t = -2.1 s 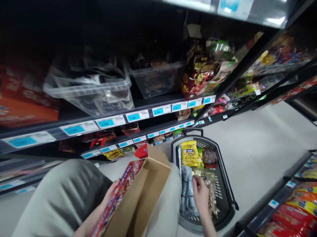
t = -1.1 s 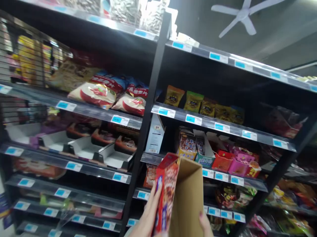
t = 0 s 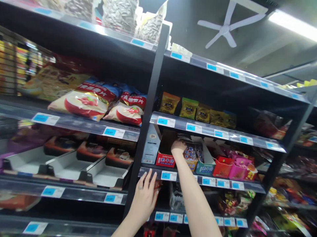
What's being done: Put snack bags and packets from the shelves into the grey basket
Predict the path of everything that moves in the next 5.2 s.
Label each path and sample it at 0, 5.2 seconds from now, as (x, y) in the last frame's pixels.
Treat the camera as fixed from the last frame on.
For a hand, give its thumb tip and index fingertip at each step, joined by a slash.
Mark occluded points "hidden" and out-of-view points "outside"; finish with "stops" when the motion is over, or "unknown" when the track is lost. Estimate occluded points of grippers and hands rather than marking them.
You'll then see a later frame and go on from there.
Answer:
yellow cardboard snack box: (191, 157) outside
right hand: (178, 142)/(179, 141) outside

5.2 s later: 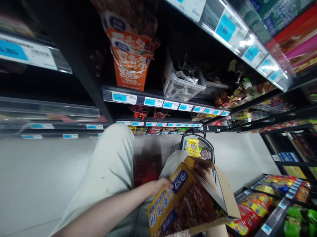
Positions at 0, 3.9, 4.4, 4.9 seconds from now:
brown and yellow snack packet: hidden (188, 182) (186, 180) (187, 189)
right hand: (199, 180)/(201, 174) (186, 178)/(202, 175) (187, 175)/(204, 173) (193, 191)/(194, 190)

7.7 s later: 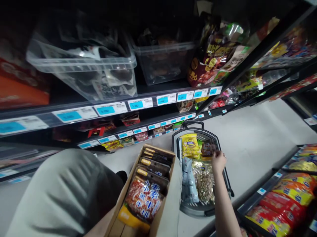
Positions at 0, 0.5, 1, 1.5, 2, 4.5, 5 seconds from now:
yellow cardboard snack box: hidden (151, 205) (150, 205) (143, 205) (140, 205) (149, 207) (155, 202)
brown and yellow snack packet: (208, 150) (203, 162) (203, 162) (203, 162) (203, 162) hidden hidden
brown and yellow snack packet: hidden (154, 203) (160, 214) (169, 234) (173, 233) (204, 155) (204, 155)
brown and yellow snack packet: hidden hidden hidden (142, 205) (140, 210) (145, 207) (141, 219)
right hand: (215, 153)/(216, 152) (155, 224)/(161, 215) unknown

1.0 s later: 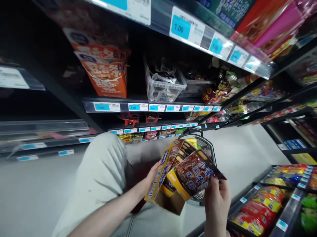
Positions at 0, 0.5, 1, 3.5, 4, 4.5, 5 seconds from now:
brown and yellow snack packet: (180, 181) (193, 183) (194, 185) (206, 152) (206, 152) (206, 152) hidden
brown and yellow snack packet: hidden (173, 170) (174, 172) (174, 173) (175, 176) (176, 183) (185, 187)

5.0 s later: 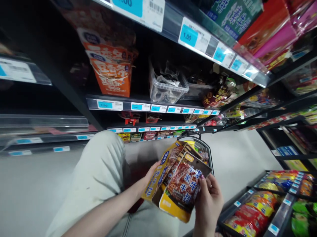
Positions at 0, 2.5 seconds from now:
brown and yellow snack packet: (185, 186) (208, 151)
right hand: (201, 176)/(203, 175) (191, 167)/(190, 164)

